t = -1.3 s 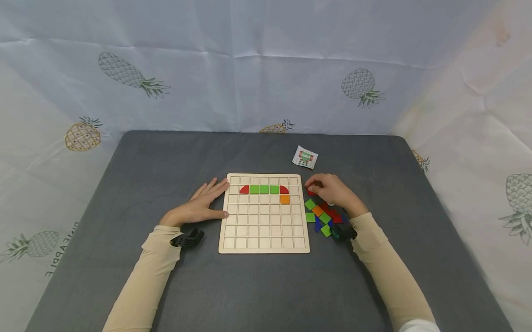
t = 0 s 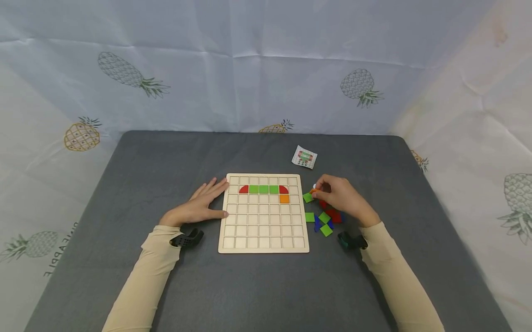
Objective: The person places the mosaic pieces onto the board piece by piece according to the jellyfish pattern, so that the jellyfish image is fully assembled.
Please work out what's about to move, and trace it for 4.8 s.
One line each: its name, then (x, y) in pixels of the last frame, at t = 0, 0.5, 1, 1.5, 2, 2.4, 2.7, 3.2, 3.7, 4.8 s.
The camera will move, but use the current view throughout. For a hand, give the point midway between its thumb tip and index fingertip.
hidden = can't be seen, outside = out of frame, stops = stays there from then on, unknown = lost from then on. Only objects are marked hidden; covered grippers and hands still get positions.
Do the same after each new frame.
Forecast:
orange square tile: (313, 192) (285, 172) (256, 171) (245, 181) (243, 194) stops
right hand: (316, 196) (287, 172) (257, 169) (244, 180) (240, 192) (240, 197) (241, 196) (267, 179) (313, 176) (315, 179)

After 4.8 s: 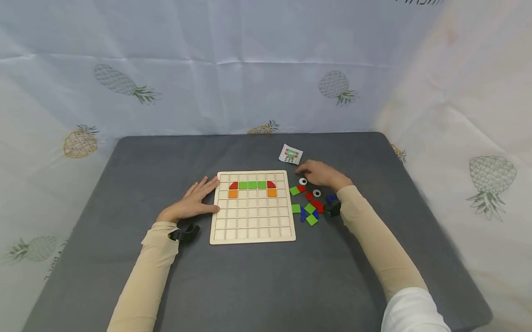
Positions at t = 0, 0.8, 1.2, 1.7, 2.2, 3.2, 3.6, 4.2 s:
round eye tile: (303, 182) (303, 180) (302, 171) (290, 167) (279, 172) (262, 189) stops
right hand: (300, 173) (302, 182) (300, 171) (290, 166) (280, 170) (262, 188) stops

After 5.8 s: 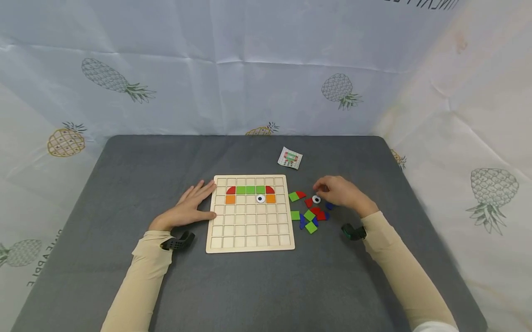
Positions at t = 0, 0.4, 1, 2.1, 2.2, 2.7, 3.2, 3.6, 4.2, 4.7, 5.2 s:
round eye tile: (317, 199) (317, 199) (305, 188) (251, 190) (247, 192) (240, 197) stops
right hand: (316, 194) (315, 202) (303, 191) (247, 194) (244, 195) (237, 201) (238, 203) (239, 198) (246, 190) (277, 179) (296, 187)

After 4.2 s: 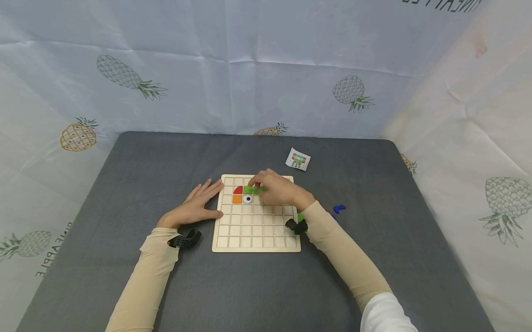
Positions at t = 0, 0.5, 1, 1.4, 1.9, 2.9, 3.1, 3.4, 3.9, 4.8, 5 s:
red quarter-circle tile: (308, 197) (308, 197) (308, 197) (308, 197) (307, 194) (279, 206) stops
right hand: (253, 190) (285, 180) (303, 189) (304, 196) (306, 196) (280, 205) (279, 209) (278, 209) (277, 207) (303, 197) (301, 199)

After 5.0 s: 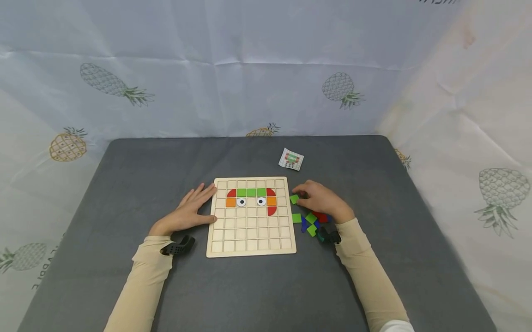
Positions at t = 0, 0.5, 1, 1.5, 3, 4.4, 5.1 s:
green square tile: (294, 199) (295, 198) (289, 196) (284, 201) (262, 210) stops
right hand: (295, 199) (296, 199) (292, 198) (288, 202) (263, 208) (304, 200) (296, 222)

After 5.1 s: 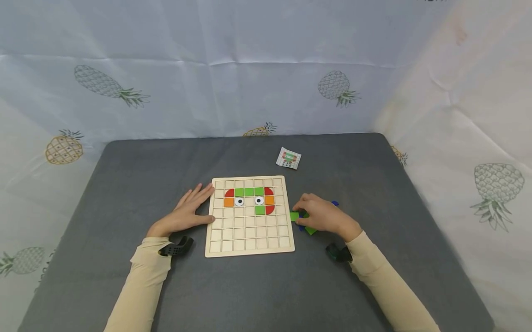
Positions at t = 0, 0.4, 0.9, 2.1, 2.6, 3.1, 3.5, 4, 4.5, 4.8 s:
green square tile: (294, 217) (297, 209) (287, 185) (250, 207) stops
right hand: (295, 220) (298, 214) (290, 188) (250, 205) (250, 210) (263, 197) (294, 194) (307, 211) stops

